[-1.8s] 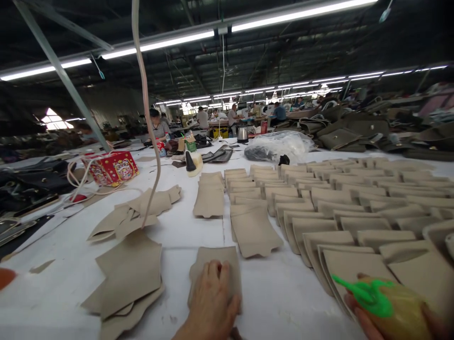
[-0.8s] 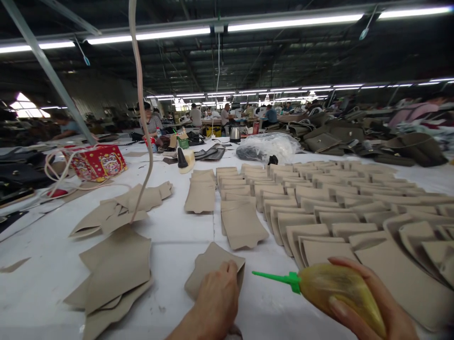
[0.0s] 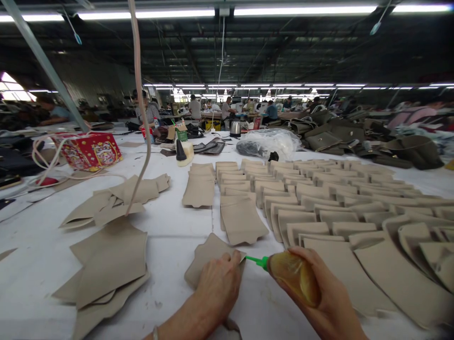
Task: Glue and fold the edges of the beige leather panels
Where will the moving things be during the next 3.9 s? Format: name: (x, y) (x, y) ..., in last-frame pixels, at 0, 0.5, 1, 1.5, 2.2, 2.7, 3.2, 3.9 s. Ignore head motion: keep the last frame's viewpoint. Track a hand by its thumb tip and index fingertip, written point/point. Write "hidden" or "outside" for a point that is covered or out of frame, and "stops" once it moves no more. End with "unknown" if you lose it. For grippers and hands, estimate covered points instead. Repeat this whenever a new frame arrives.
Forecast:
glue bottle with green nozzle: (291, 275) (291, 275) (294, 270) (293, 281) (289, 308) (289, 311) (298, 283) (300, 277)
right hand: (285, 276)/(289, 254) (284, 272)/(290, 253) (288, 270)/(295, 252) (288, 277)/(292, 257) (288, 301)/(290, 275) (288, 306)/(290, 279) (290, 287)/(296, 266) (294, 278)/(299, 258)

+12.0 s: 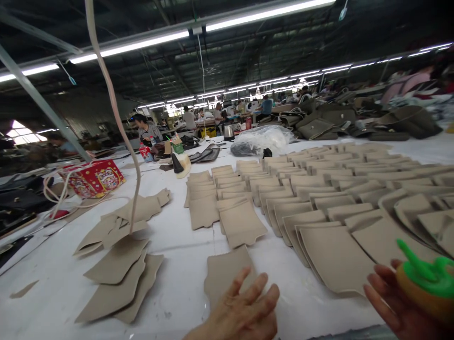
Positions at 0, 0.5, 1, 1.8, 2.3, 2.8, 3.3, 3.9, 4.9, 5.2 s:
glue bottle with green nozzle: hidden hidden hidden (284, 254) (273, 256) (274, 256) (277, 264) (277, 281) (279, 291) (283, 295)
beige leather panel: (230, 279) (232, 279) (218, 279) (212, 272) (210, 270) (210, 270) (211, 270) (211, 274) stops
left hand: (263, 313)/(275, 311) (258, 298)/(256, 269) (240, 289)/(234, 269) (226, 272)/(240, 257) (228, 270)/(238, 263) (229, 269)/(239, 259) (228, 270)/(239, 257) (228, 270)/(236, 255) stops

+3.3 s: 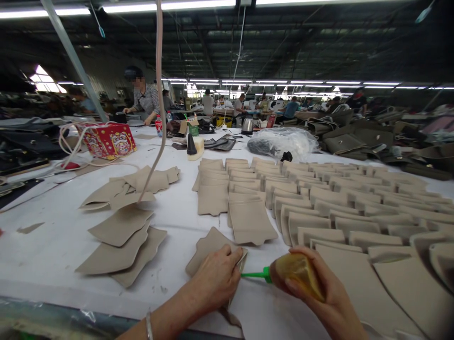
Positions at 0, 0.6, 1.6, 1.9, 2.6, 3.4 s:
glue bottle with green nozzle: (294, 275) (291, 293) (293, 304) (296, 309) (295, 304) (297, 266)
right hand: (289, 269)/(294, 251) (289, 288)/(293, 265) (291, 304)/(293, 277) (292, 306)/(295, 279) (291, 306)/(294, 277) (294, 270)/(302, 252)

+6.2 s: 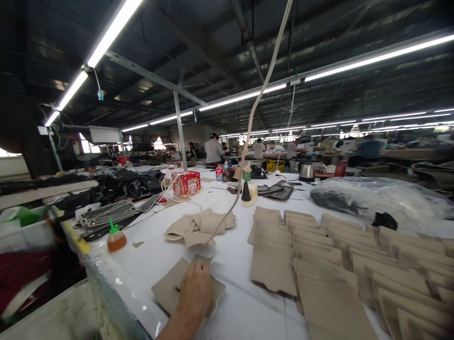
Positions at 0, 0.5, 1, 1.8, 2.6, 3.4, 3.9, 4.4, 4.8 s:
beige leather panel: (199, 286) outside outside outside outside outside outside outside outside
left hand: (202, 277)/(209, 272) outside outside outside outside outside outside outside outside

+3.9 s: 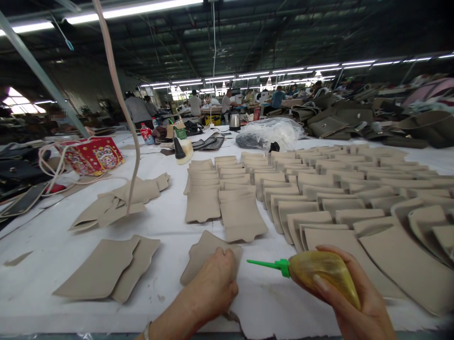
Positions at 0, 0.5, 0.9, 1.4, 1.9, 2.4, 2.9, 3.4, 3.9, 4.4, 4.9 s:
glue bottle with green nozzle: hidden (320, 274) (306, 270) (288, 263) (289, 265) (288, 268) (288, 282) (291, 280) (290, 296) (291, 273) (295, 265)
left hand: (230, 283)/(233, 268) (231, 280)/(235, 266) (226, 266)/(235, 261) (231, 264)/(240, 266) (231, 265)/(241, 265) (231, 261)/(243, 265) (229, 259)/(245, 256) (229, 259)/(244, 248) (229, 260)/(242, 247) (230, 262)/(243, 252) (233, 265)/(247, 256)

